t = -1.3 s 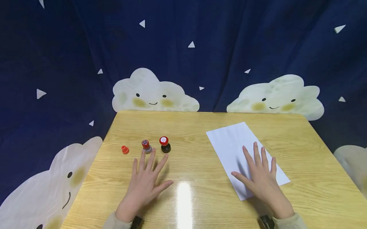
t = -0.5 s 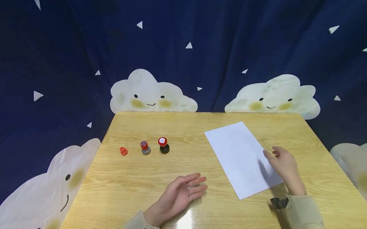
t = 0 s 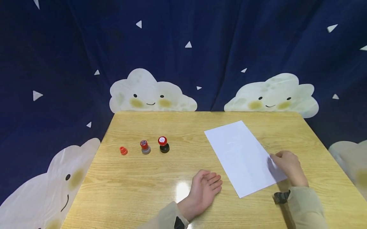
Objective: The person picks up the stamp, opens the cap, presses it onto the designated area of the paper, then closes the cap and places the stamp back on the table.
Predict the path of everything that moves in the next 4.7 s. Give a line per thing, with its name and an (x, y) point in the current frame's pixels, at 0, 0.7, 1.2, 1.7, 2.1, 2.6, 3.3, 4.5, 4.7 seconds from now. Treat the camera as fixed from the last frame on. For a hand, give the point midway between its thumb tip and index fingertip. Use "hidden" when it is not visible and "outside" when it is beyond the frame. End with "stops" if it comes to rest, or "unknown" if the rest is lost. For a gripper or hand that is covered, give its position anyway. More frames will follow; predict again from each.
left hand: (214, 173) (220, 171) (219, 171) (220, 172) (221, 171) (221, 171) (220, 171) (228, 171) (230, 171)

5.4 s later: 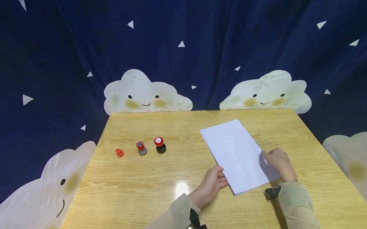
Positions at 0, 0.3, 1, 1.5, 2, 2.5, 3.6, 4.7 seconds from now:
white paper: (237, 154) (237, 154) (236, 154) (235, 154) (234, 154) (235, 154) (237, 151) (205, 165)
left hand: (227, 170) (226, 171) (222, 169) (221, 169) (222, 168) (223, 168) (224, 170) (184, 178)
right hand: (268, 154) (268, 155) (268, 158) (265, 157) (264, 156) (268, 155) (266, 156) (233, 172)

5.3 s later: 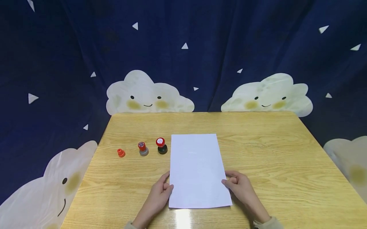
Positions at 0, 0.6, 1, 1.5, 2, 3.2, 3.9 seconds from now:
left hand: (173, 178) (174, 178) (173, 176) (173, 177) (180, 190) unknown
right hand: (225, 177) (224, 175) (224, 174) (225, 174) (215, 191) (221, 184) (222, 183)

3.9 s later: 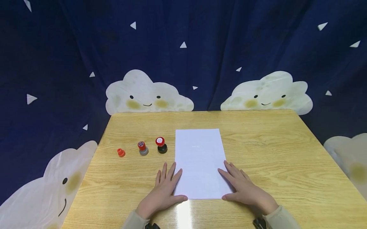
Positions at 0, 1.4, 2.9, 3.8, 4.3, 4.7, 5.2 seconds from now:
red and black stamp: (161, 144) (161, 144) (162, 146) (168, 148) (179, 148) (190, 128) (186, 129)
round black stamp cap: hidden hidden hidden hidden (181, 169) (192, 182) (196, 186)
left hand: (186, 182) (162, 147) (164, 147) (171, 150) (183, 165) (196, 181) (200, 185)
right hand: (221, 182) (173, 137) (161, 144) (168, 146) (178, 144) (189, 126) (185, 126)

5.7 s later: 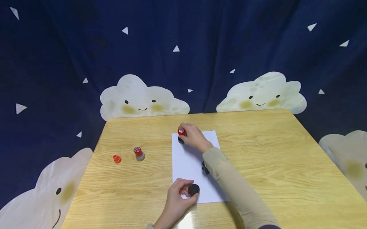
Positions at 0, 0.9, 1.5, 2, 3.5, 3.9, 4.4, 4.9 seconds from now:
red and black stamp: (182, 135) (182, 135) (182, 135) (181, 136) (182, 136) (182, 136) (183, 128) (178, 145)
round black stamp cap: (193, 189) (183, 180) (180, 177) (180, 177) (179, 178) (180, 177) (179, 173) (175, 165)
left hand: (197, 188) (186, 178) (183, 175) (182, 174) (182, 175) (183, 175) (181, 170) (175, 160)
right hand: (181, 133) (182, 134) (183, 136) (183, 137) (182, 137) (182, 136) (183, 127) (178, 144)

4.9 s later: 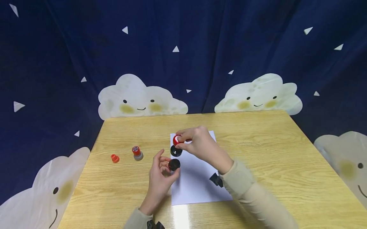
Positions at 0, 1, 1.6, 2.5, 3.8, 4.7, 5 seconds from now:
red and black stamp: (177, 145) (175, 160) (177, 160) (180, 163) (182, 163) (183, 164) (185, 165)
left hand: (174, 160) (175, 162) (179, 166) (183, 169) stops
right hand: (177, 144) (176, 160) (177, 160) (177, 162) (179, 160) (180, 164) (182, 164)

